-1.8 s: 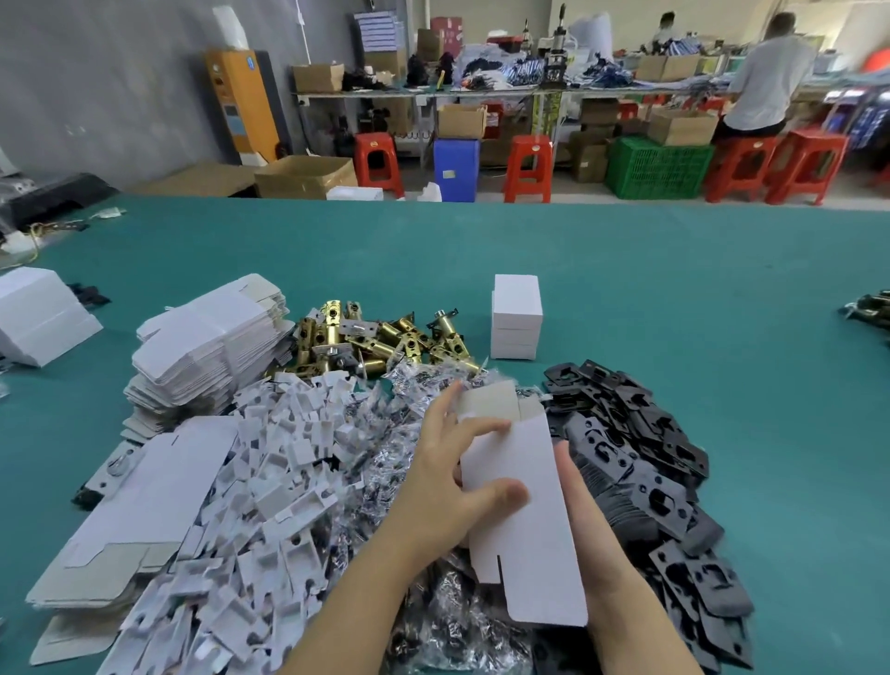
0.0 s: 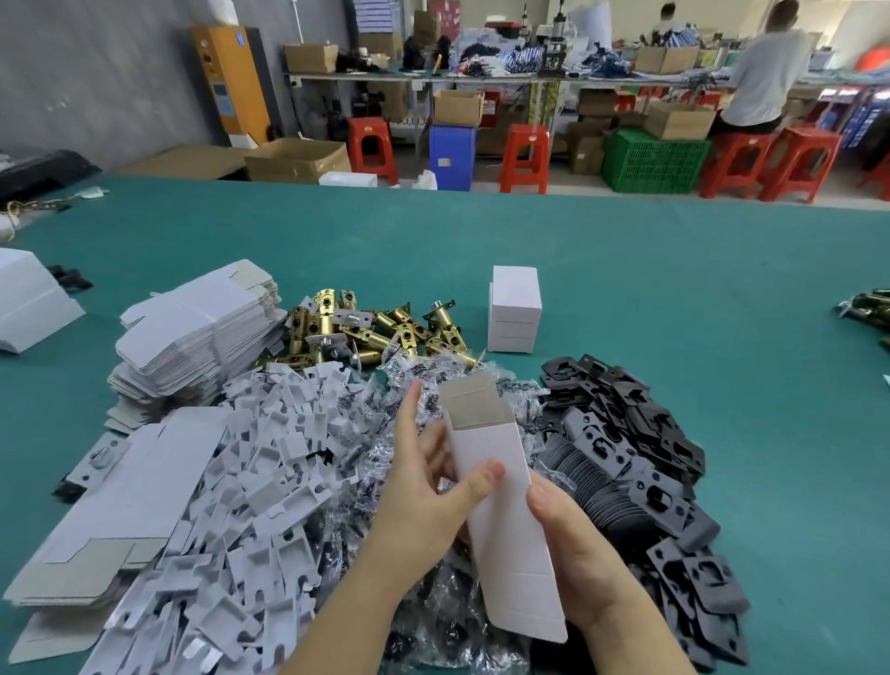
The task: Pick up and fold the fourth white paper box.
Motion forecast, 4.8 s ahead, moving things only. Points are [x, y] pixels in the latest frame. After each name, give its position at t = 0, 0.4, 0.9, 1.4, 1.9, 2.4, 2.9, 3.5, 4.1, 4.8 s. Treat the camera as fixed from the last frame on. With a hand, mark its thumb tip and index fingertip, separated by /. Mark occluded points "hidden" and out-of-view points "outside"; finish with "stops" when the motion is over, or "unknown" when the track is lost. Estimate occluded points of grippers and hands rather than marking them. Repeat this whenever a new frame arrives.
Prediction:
white paper box: [501, 508] [493, 502] [476, 499] [470, 502] [474, 513] [476, 518] [487, 524] [492, 528] [488, 529] [488, 548]
left hand: [505, 466]/[425, 374] [480, 450]/[483, 419] [457, 448]/[468, 435] [452, 446]/[428, 390] [463, 455]/[436, 397] [450, 452]/[459, 442] [454, 451]/[459, 447] [461, 454]/[464, 451] [460, 455]/[469, 440] [474, 464]/[481, 462]
right hand: [498, 480]/[461, 463] [501, 481]/[465, 458] [483, 480]/[474, 450] [487, 479]/[503, 416] [493, 477]/[497, 441] [494, 479]/[494, 443] [505, 469]/[493, 437] [505, 467]/[496, 436] [504, 472]/[498, 449] [512, 462]/[497, 468]

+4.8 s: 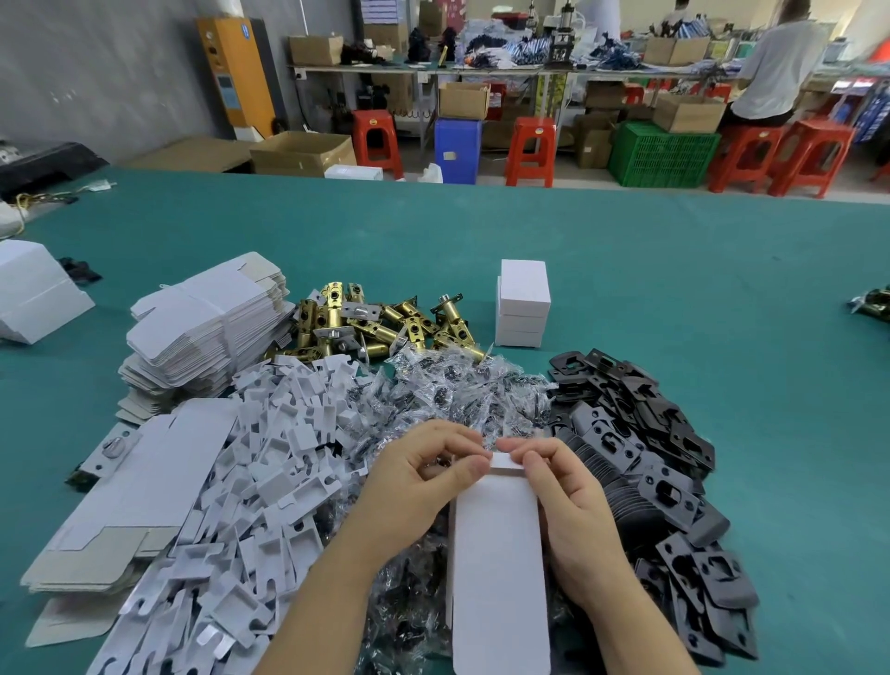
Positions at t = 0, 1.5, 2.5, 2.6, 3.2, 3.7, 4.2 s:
white paper box: [498, 540] [479, 541] [487, 542] [486, 557] [493, 543] [483, 538] [518, 499]
left hand: [484, 457]/[491, 455] [451, 430]/[466, 424] [464, 451]/[480, 433] [475, 462]/[494, 447] [475, 456]/[482, 439] [467, 446]/[478, 442] [476, 477]/[502, 432]
right hand: [522, 455]/[506, 461] [480, 503]/[459, 467] [485, 492]/[492, 419] [480, 495]/[480, 428] [497, 480]/[497, 448] [505, 469]/[488, 450] [526, 444]/[497, 443]

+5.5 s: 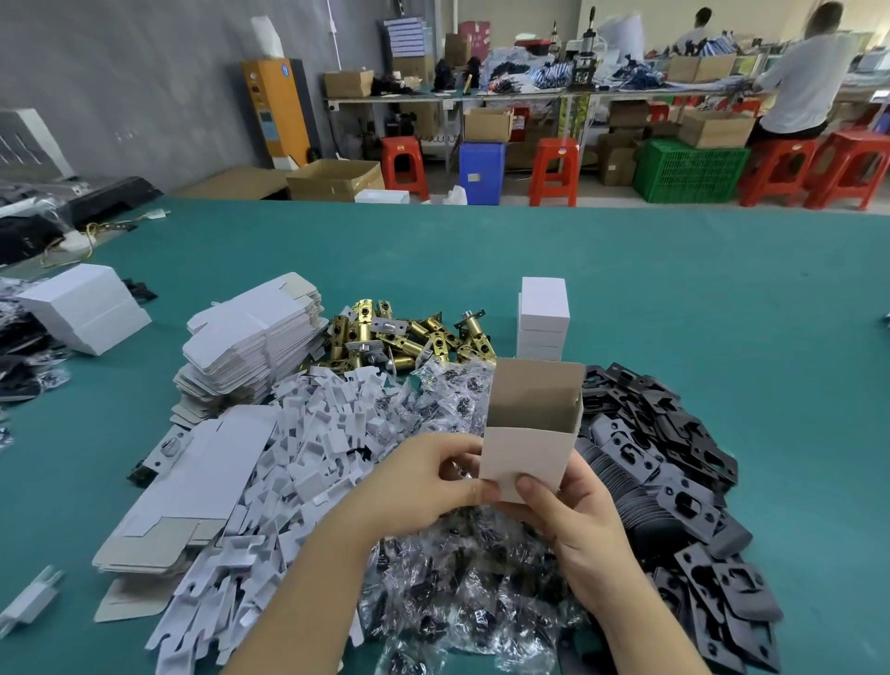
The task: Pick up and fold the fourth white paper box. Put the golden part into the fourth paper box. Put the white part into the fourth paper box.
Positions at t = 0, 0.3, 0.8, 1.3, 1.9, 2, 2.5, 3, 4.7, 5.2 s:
white paper box: [530, 443] [525, 438] [518, 435] [517, 437] [516, 439] [514, 441] [511, 440] [517, 444] hidden hidden
golden metal latch: [364, 320] [364, 320] [364, 320] [363, 302] [428, 333] [436, 351] [539, 304] [546, 382] hidden hidden
left hand: [505, 487]/[515, 455] [420, 352]/[421, 361] [376, 325]/[347, 331] [362, 332]/[337, 319] [441, 359]/[429, 356] [441, 352]/[426, 359] [459, 305]/[459, 288] [521, 380]/[523, 369] [624, 454]/[622, 442] unknown

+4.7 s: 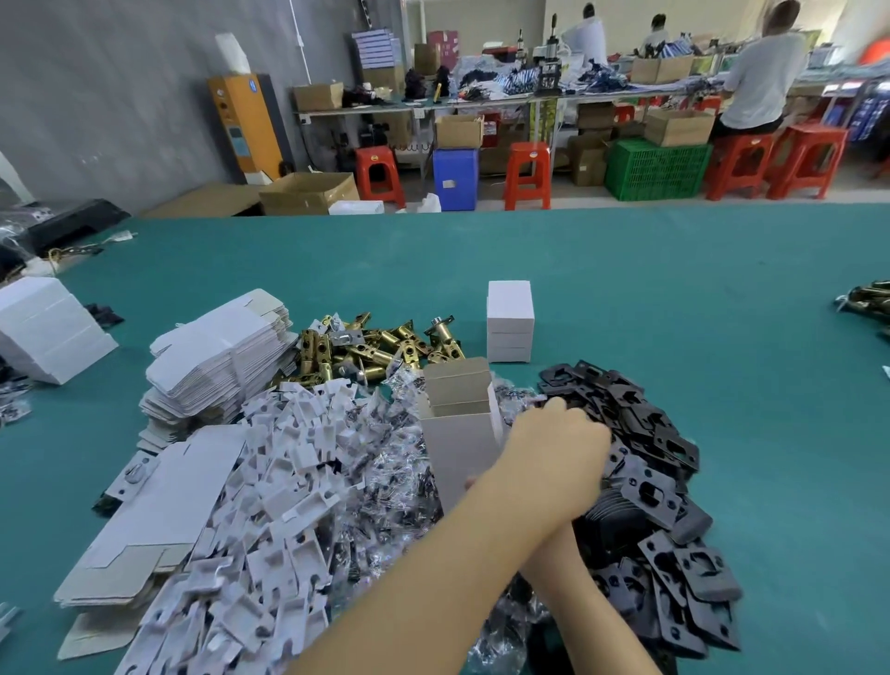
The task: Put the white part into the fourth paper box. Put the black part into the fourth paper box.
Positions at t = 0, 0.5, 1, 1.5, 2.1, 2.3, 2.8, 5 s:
white paper box: hidden hidden [477, 449] [464, 450] [470, 448] [472, 451] [469, 452] [476, 485]
white plastic part: hidden hidden hidden [320, 417] [470, 383] [477, 400] hidden hidden

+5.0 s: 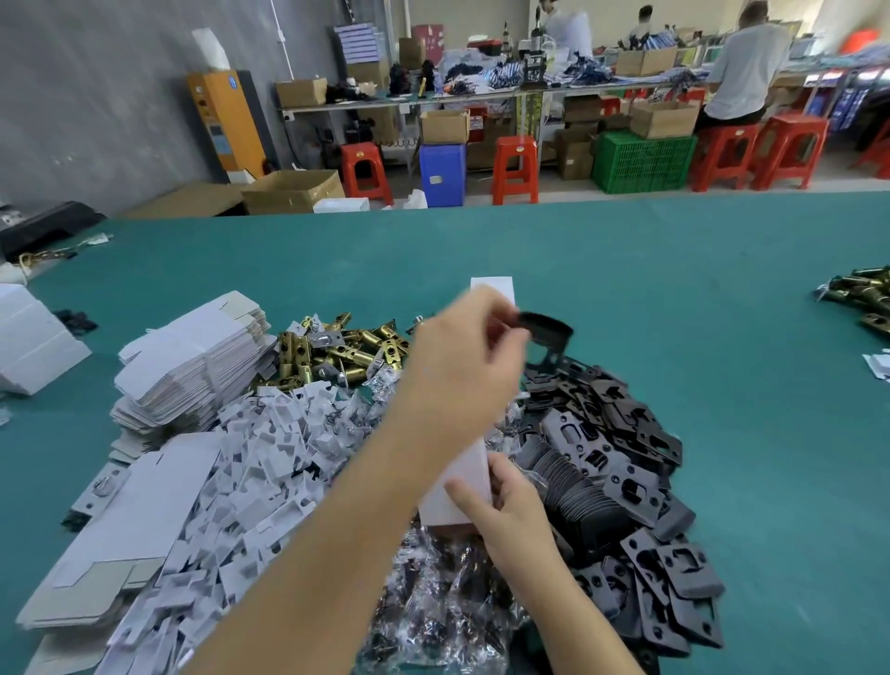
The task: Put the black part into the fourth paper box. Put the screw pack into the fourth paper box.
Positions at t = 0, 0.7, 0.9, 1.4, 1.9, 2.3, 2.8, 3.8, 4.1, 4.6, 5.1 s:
white paper box: [456, 487] [450, 454] [451, 452] [449, 453] [447, 456] [446, 459] [448, 458] [465, 441] [485, 433] [481, 431] [462, 441]
black metal plate: [544, 338] [410, 390] [414, 393] [422, 379] [443, 397] [463, 410] hidden hidden hidden hidden hidden
clear plastic screw pack: hidden hidden hidden hidden hidden hidden hidden hidden hidden [422, 466] [414, 343]
left hand: [515, 327]/[521, 320] [381, 400]/[395, 376] [382, 411]/[403, 377] [404, 372]/[415, 369] [434, 374]/[452, 380] [446, 401]/[467, 409] [437, 397]/[465, 419] [414, 325]/[425, 351] [377, 443]/[390, 435] [435, 457]/[431, 457] [394, 351]/[395, 348]
right hand: [445, 482]/[452, 467] [449, 481]/[455, 459] [449, 479]/[456, 457] [449, 483]/[456, 460] [446, 485]/[453, 458] [441, 486]/[449, 460] [441, 483]/[449, 456] [454, 469]/[468, 444] [476, 463]/[487, 437] [472, 465]/[483, 440] [457, 477]/[465, 444]

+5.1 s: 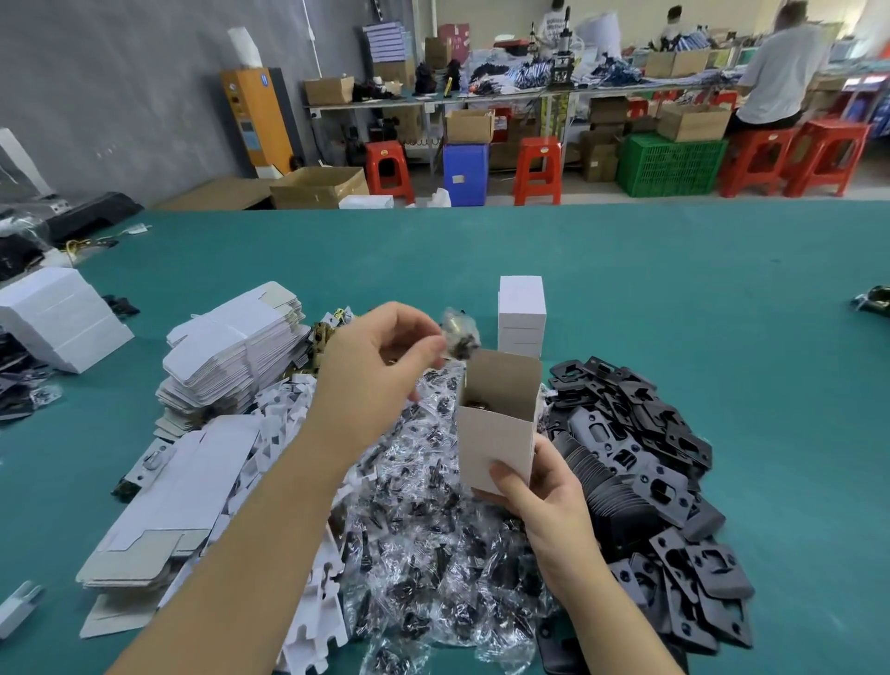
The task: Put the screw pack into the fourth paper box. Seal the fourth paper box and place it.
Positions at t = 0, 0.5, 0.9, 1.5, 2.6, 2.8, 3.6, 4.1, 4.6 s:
white paper box: [496, 433] [498, 441] [499, 439] [495, 437] [484, 459] [485, 459] [481, 465] stops
clear plastic screw pack: [458, 335] [501, 410] hidden hidden hidden hidden hidden hidden hidden
left hand: [438, 342]/[440, 339] [496, 384]/[503, 388] [494, 384]/[503, 389] [474, 431]/[451, 337] [465, 457]/[439, 376] [463, 453]/[437, 400] [445, 417]/[467, 421] [455, 418]/[472, 388] [458, 400]/[475, 425]
right hand: [491, 467]/[498, 436] [491, 466]/[494, 436] [493, 466]/[494, 436] [486, 470]/[492, 436] [512, 465]/[503, 422] [511, 465]/[502, 428] [506, 467]/[499, 428] [509, 466]/[501, 423] [508, 464]/[524, 418]

